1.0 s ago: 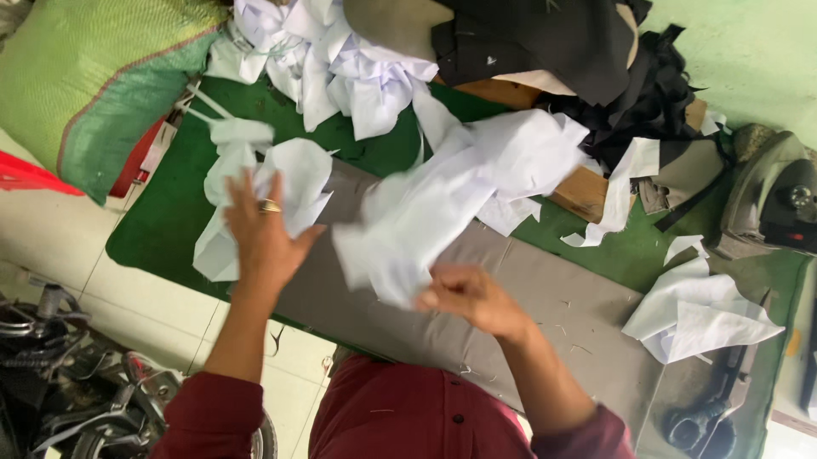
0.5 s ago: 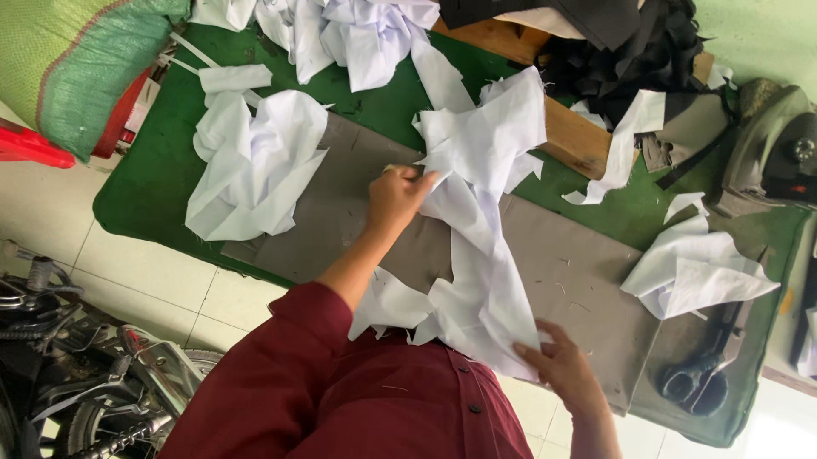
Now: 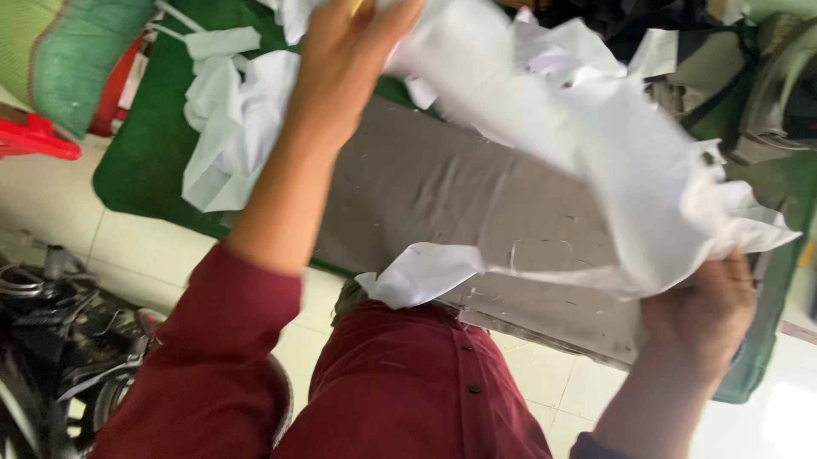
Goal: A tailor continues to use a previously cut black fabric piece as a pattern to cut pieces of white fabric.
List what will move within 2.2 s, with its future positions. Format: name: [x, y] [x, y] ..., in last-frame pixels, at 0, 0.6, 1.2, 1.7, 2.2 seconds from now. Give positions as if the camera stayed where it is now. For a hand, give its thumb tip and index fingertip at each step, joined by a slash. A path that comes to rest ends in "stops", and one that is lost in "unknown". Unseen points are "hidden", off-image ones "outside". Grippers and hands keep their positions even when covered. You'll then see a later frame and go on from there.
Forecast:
long white fabric piece: [562, 134] [438, 233] [439, 125] [404, 230] [412, 226]
left hand: [402, 21]/[378, 46] [353, 209]/[337, 212] [291, 118]/[270, 79] [267, 232]/[262, 232] [358, 217]/[348, 179]
right hand: [690, 249]/[698, 216] [523, 317]/[531, 308] [779, 216]/[785, 197] [582, 262]/[590, 254] [481, 193]/[482, 191]

